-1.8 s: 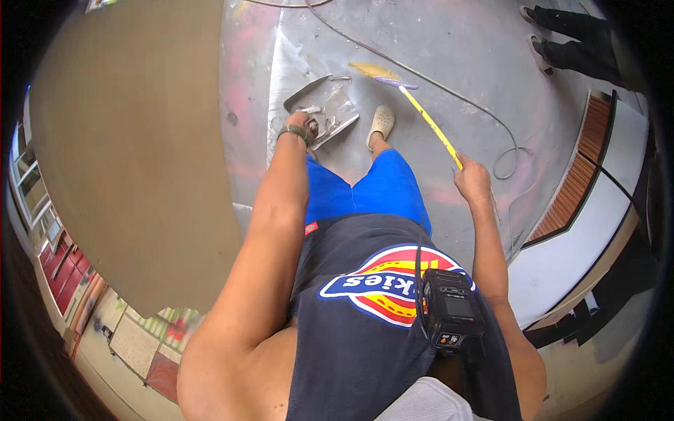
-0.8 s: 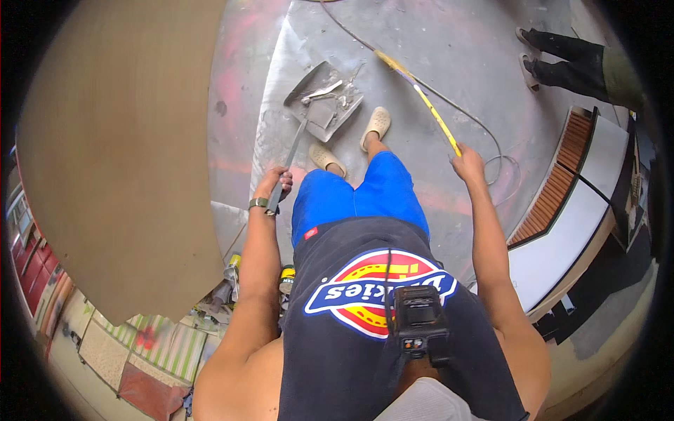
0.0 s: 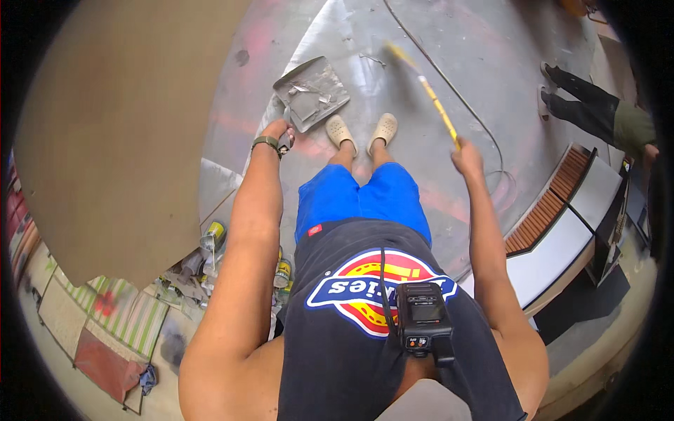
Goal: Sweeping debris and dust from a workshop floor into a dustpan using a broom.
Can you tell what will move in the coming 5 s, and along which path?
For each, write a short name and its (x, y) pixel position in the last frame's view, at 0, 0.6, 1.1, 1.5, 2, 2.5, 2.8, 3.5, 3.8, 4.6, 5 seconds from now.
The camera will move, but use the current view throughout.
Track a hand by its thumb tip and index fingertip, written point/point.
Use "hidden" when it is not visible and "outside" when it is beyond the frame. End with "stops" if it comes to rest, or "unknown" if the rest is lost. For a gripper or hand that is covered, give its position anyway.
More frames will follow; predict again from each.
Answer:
yellow-handled straw broom: (430, 92) (363, 115) (375, 82) (354, 120) (472, 125) (474, 112) (483, 108) (491, 90) (507, 108) (560, 49) outside
long-handled metal dustpan: (310, 97) (307, 95) (311, 93) (301, 101) (337, 71) outside hidden hidden hidden hidden hidden
left hand: (290, 124)/(289, 127) (297, 124)/(295, 125) (302, 121)/(301, 124) (277, 130)/(280, 138) (310, 119)/(302, 122) outside unknown
right hand: (453, 152)/(453, 140) (420, 168)/(417, 153) (405, 123)/(406, 117) (424, 184)/(425, 174) (466, 184)/(468, 185) (465, 141)/(462, 145) (473, 139)/(469, 140) (474, 131)/(472, 134) (510, 138)/(508, 145) (564, 92)/(561, 93) (562, 43)/(561, 45)

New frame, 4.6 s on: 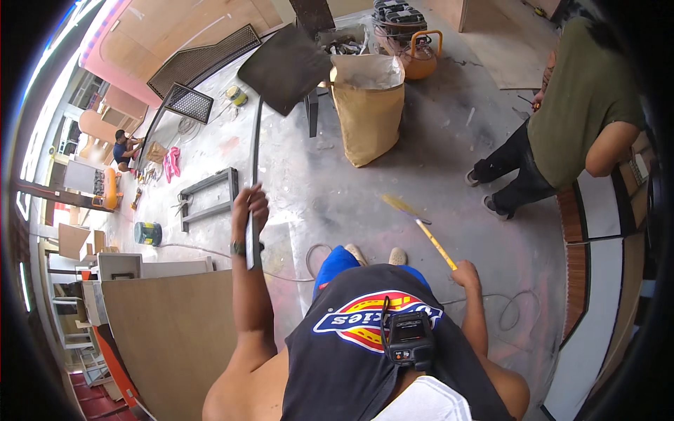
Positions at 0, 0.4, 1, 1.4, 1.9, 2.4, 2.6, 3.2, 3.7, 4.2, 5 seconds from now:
yellow-handled straw broom: (428, 233) (373, 215) (263, 152) (258, 125) (235, 91) (239, 95) (211, 108) (205, 96) (183, 112) (180, 130) (195, 118)
long-handled metal dustpan: (280, 76) (247, 192) (255, 219) (226, 160) (202, 138) (201, 143) (203, 147) (202, 139) stops
left hand: (255, 186)/(251, 194) (252, 234)/(250, 241) (244, 239)/(242, 245) (208, 178)/(207, 182) (185, 143)/(184, 145) (185, 139)/(184, 140) (188, 140)/(187, 140) (188, 129)/(186, 129) (193, 130)/(192, 130) (197, 123)/(197, 121) (199, 122)/(198, 122)
right hand: (455, 274)/(458, 270) (418, 236)/(422, 234) (302, 151)/(306, 149) (283, 122)/(287, 123) (251, 89)/(252, 89) (244, 95)/(248, 95) (219, 103)/(222, 104) (213, 92)/(216, 92) (192, 88)/(195, 91) (187, 113)/(188, 116) (204, 99)/(205, 101)

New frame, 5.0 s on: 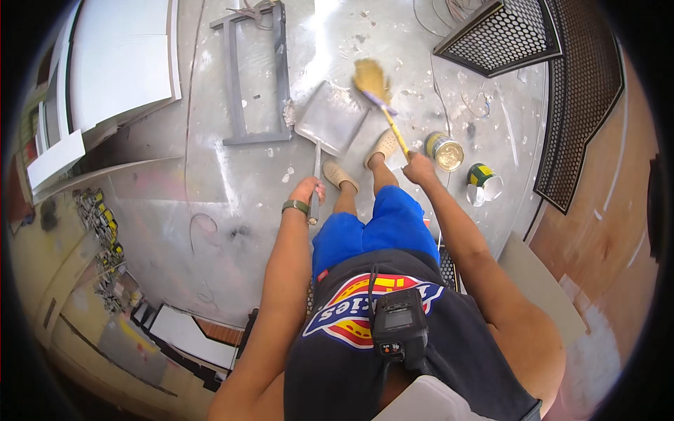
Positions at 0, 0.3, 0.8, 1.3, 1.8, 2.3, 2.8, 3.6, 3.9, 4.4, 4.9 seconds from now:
yellow-handled straw broom: (386, 114) (351, 145) (336, 80) (372, 125) (321, 127) (362, 125) (413, 56) (409, 61) (421, 58) (426, 62) (432, 98)
long-handled metal dustpan: (331, 121) (325, 131) (318, 151) (316, 190) (308, 188) (304, 178) (294, 166) (294, 166) (294, 166) (294, 166) (307, 166)
round whitish scrap disc: (290, 112) (290, 112) (290, 112) (290, 112) (290, 112) (290, 112) (290, 112) (316, 136) (325, 176) (306, 171) (306, 171)
left hand: (321, 182)/(319, 184) (321, 177)/(319, 181) (319, 216)/(316, 222) (339, 249)/(340, 254) (321, 239)/(323, 243) (291, 259)/(302, 252) (325, 191)/(336, 194) (313, 146)/(311, 149) (324, 177)/(326, 181) (304, 256)/(313, 266) (296, 241)/(293, 243)
right hand: (410, 166)/(410, 157) (415, 188)/(409, 171) (409, 135)/(397, 114) (442, 133)/(427, 127) (376, 139)/(367, 130) (447, 145)/(438, 132) (475, 68)/(475, 64) (473, 67)/(473, 64) (486, 66)/(484, 62) (486, 91)/(485, 85) (475, 175)/(478, 169)

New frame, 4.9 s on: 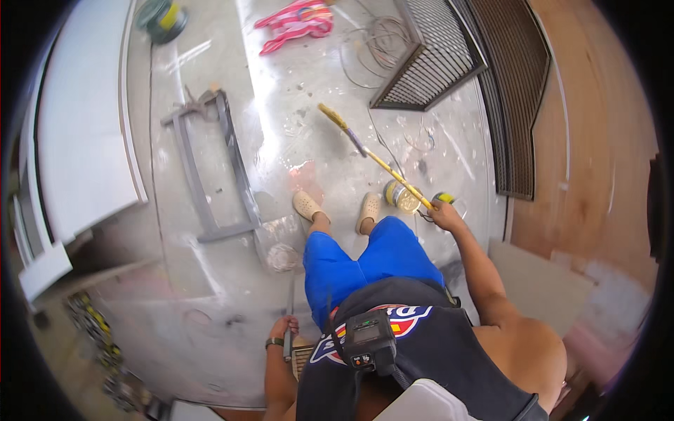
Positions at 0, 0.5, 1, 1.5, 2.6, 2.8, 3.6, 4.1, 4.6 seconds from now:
yellow-handled straw broom: (375, 158) (431, 161) (466, 159) (477, 170) (488, 112) (495, 148) (516, 192) (515, 220) (500, 153)
long-handled metal dustpan: (282, 247) (297, 233) (318, 183) (377, 134) (428, 139) (429, 138) (454, 136) (461, 115) (453, 111)
left hand: (293, 316)/(291, 320) (315, 309)/(317, 314) (322, 286)/(322, 293) (340, 200)/(333, 202) (430, 150)/(417, 142) (441, 141)/(430, 135) (484, 123)/(486, 120) (494, 103)/(496, 103) (491, 106)/(493, 107)
right hand: (431, 211)/(431, 204) (457, 205)/(459, 205) (473, 206)/(472, 208) (467, 211)/(466, 212) (493, 143)/(489, 146) (496, 180)/(492, 183) (495, 224)/(495, 223) (501, 224)/(500, 226) (487, 165)/(483, 167)

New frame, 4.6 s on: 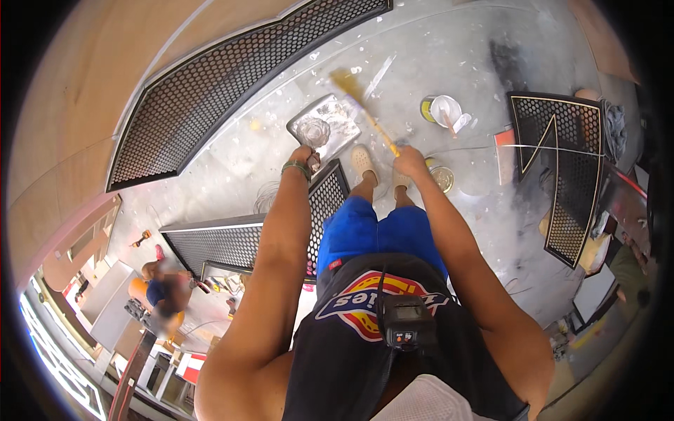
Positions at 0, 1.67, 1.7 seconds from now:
yellow-handled straw broom: (370, 119) (352, 132) (353, 130)
long-handled metal dustpan: (322, 128) (283, 139) (281, 140)
left hand: (312, 149)/(314, 151) (264, 181)/(263, 187) (260, 187)/(259, 193)
right hand: (399, 159)/(400, 155) (410, 181)/(403, 167) (415, 181)/(408, 166)

